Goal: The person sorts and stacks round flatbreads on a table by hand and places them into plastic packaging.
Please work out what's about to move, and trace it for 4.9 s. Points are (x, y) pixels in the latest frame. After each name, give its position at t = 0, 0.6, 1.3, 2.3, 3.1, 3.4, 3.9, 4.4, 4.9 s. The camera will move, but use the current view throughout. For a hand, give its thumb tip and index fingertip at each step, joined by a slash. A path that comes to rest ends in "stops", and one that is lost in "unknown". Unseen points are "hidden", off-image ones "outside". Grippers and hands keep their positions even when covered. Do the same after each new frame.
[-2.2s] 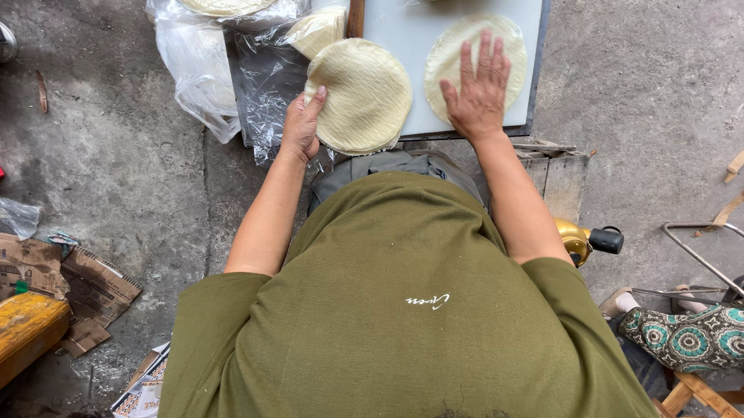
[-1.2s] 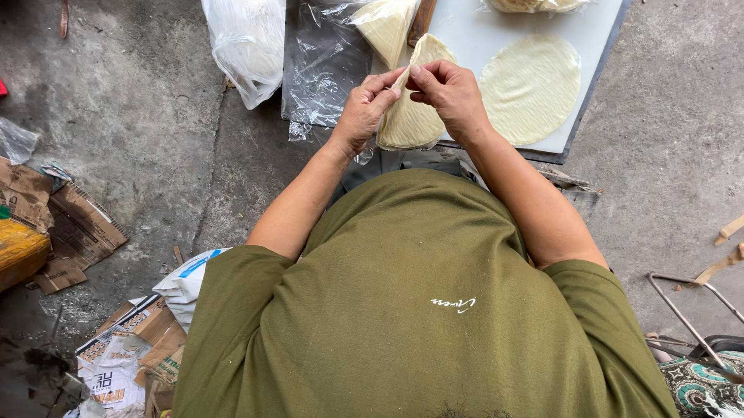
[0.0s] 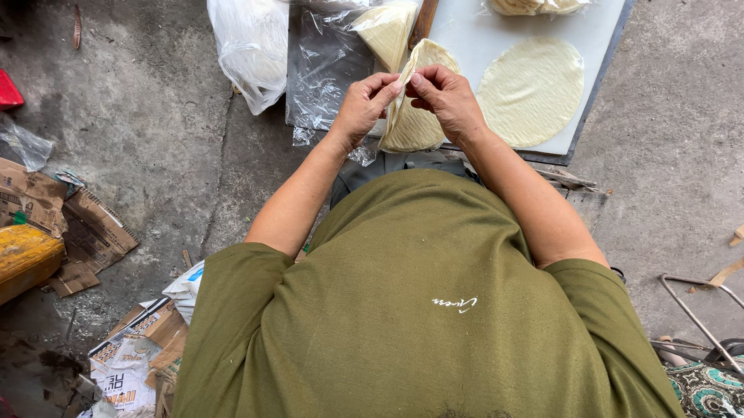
stack of round flatbreads: (415, 102) (418, 99) (419, 100) (424, 100) (427, 91) (438, 83) (480, 55) (482, 94) (475, 69)
thin round flatbread: hidden hidden hidden hidden hidden hidden (533, 40) (510, 99) (509, 103)
left hand: (398, 86)/(403, 80) (406, 87)/(403, 82) (406, 81)/(400, 84) (404, 70)/(397, 68) (416, 68)/(397, 65) (436, 59)/(430, 66) (459, 58)/(473, 48) (452, 95)/(470, 79) (427, 74)/(443, 58)
right hand: (416, 75)/(411, 79) (414, 84)/(411, 85) (413, 83)/(413, 86) (411, 93)/(413, 91) (412, 65)/(417, 72) (457, 61)/(458, 66) (553, 55)/(534, 59) (578, 64)/(512, 40) (558, 53)/(541, 52)

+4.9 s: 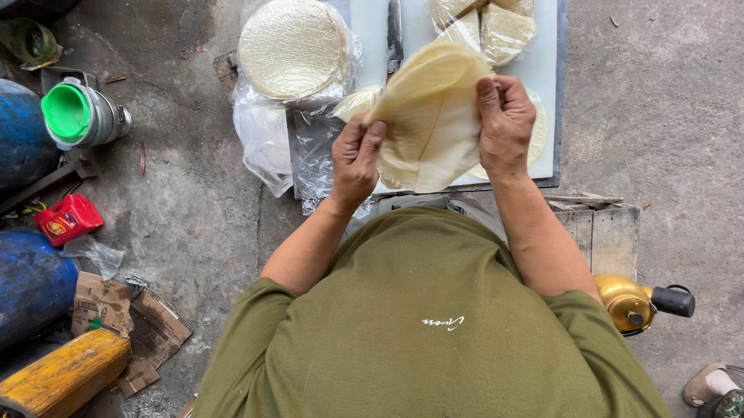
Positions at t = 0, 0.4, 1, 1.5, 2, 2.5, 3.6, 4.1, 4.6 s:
stack of round flatbreads: (418, 114) (403, 123) (399, 117) (359, 103) (336, 113) (332, 123) (394, 125) (397, 123) (405, 128)
thin round flatbread: (462, 134) (451, 113) (463, 125) (491, 132) (532, 110) (499, 125) (485, 126) stops
left hand: (380, 126)/(392, 112) (372, 127)/(377, 123) (360, 123)/(368, 103) (302, 117)/(309, 93) (287, 127)/(294, 102) (287, 136)/(292, 109) (373, 127)/(386, 121) (392, 136)/(401, 136) (400, 140)/(397, 142)
right hand: (486, 86)/(478, 89) (474, 103)/(464, 100) (493, 86)/(485, 93) (559, 101)/(552, 110) (480, 119)/(488, 123) (483, 161)/(475, 151) (403, 142)/(400, 123) (404, 150)/(405, 133) (422, 131)/(423, 127)

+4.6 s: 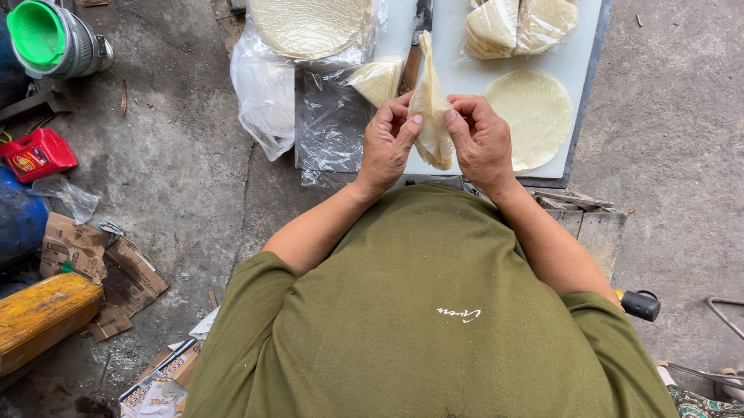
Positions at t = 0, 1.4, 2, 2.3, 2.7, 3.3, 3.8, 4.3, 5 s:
stack of round flatbreads: (428, 107) (434, 115) (339, 86) (334, 95) (340, 94) (408, 112) (434, 115) (439, 104) (447, 104)
thin round flatbread: hidden (513, 111) (594, 111) (538, 112) (530, 112) (547, 108) stops
left hand: (420, 120)/(416, 121) (392, 93)/(406, 90) (294, 56)/(304, 45) (296, 67)/(311, 59) (298, 72)/(312, 62) (393, 86)/(403, 85) (426, 120)/(429, 117) (437, 129)/(436, 128) (452, 107)/(451, 88)
right hand: (447, 113)/(448, 108) (559, 80)/(551, 85) (546, 98)/(545, 111) (493, 131)/(497, 133) (476, 135)/(477, 126) (424, 169)/(427, 119) (434, 144)/(441, 104) (443, 125)/(453, 96) (462, 107)/(469, 95)

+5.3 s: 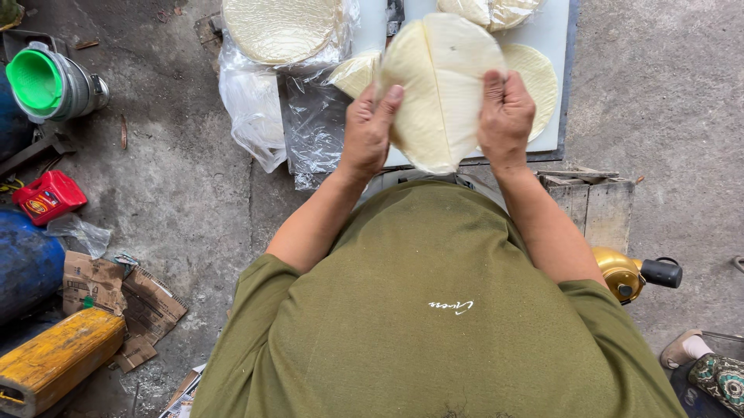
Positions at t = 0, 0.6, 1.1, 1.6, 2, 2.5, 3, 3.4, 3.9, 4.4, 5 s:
stack of round flatbreads: (416, 99) (324, 97) (319, 98) (324, 106) (403, 102) (419, 114) (417, 113) (417, 114) (421, 104) (436, 102) (418, 122)
thin round flatbread: (467, 79) (515, 101) (513, 72) (500, 91) (510, 95) stops
left hand: (396, 92)/(408, 80) (281, 85)/(312, 65) (282, 85)/(301, 71) (298, 98)/(313, 83) (394, 96)/(400, 75) (406, 115)/(410, 104) (410, 112)/(413, 110) (416, 115)/(417, 112) (426, 124)/(423, 121) (437, 109)/(435, 113) (400, 118)/(413, 92)
right hand: (492, 75)/(483, 96) (577, 90)/(561, 91) (482, 99)/(491, 103) (464, 140)/(474, 125) (421, 118)/(417, 91) (430, 120)/(424, 105) (426, 126)/(428, 108) (425, 126)/(430, 112) (432, 110)/(434, 107) (453, 96)/(459, 98) (497, 73)/(492, 83)

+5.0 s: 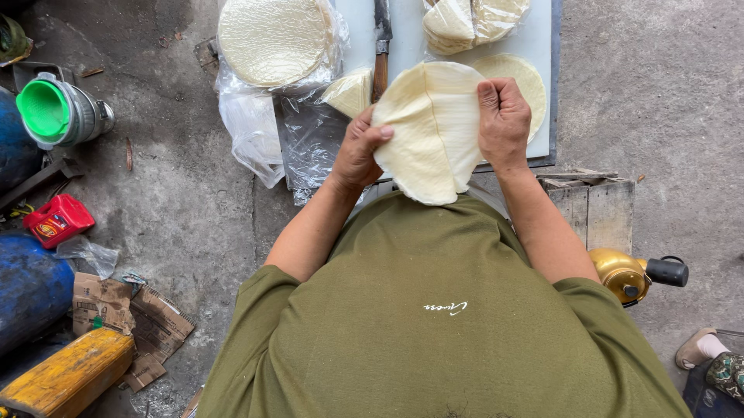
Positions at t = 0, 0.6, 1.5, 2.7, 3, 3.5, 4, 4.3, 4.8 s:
stack of round flatbreads: (409, 134) (307, 126) (315, 133) (403, 131) (406, 129) (406, 128) (410, 123) (410, 120) (425, 114)
thin round flatbread: (458, 120) (557, 106) (497, 102) stops
left hand: (391, 130)/(403, 106) (271, 110)/(304, 78) (278, 120)/(304, 94) (404, 125)/(404, 118) (403, 126)/(406, 118) (407, 125)/(406, 120) (412, 131)/(407, 121) (405, 116)/(400, 100) (409, 123)/(402, 97)
right hand: (483, 84)/(479, 94) (614, 86)/(601, 95) (478, 145)/(467, 135) (417, 135)/(417, 120) (421, 131)/(413, 119) (417, 134)/(411, 120) (421, 127)/(416, 114) (432, 117)/(429, 116) (461, 92)/(452, 107)

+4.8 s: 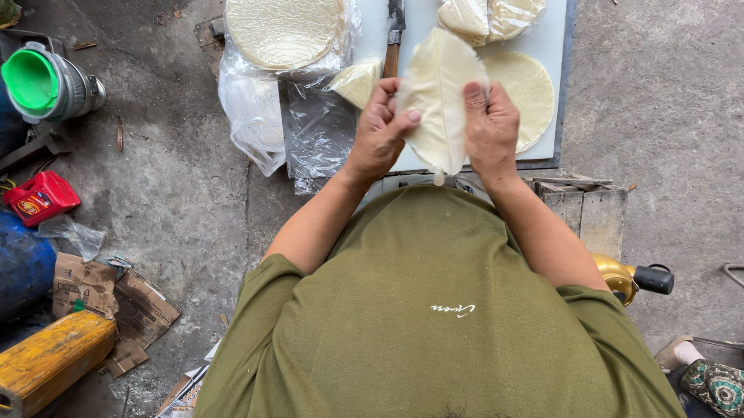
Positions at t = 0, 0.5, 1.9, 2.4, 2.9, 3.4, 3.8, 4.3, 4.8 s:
stack of round flatbreads: (434, 104) (419, 119) (430, 131) (402, 104) (341, 99) (332, 108) (339, 108) (348, 103) (351, 102)
thin round flatbread: (463, 99) (461, 114) (452, 104) (498, 100) (581, 131) (497, 96) (501, 109) stops
left hand: (417, 113)/(411, 85) (390, 116)/(395, 78) (421, 109)/(417, 114) (352, 74)/(359, 80) (288, 90)/(303, 72) (282, 100)/(295, 81) (291, 100)/(305, 81) (302, 92)/(316, 76) (305, 92)/(321, 80)
right hand: (473, 83)/(462, 99) (490, 92)/(482, 99) (451, 86)/(459, 83) (552, 75)/(539, 90) (645, 98)/(629, 104) (472, 133)/(479, 132) (494, 151)/(490, 147) (493, 154)/(486, 142) (471, 162)/(479, 148)

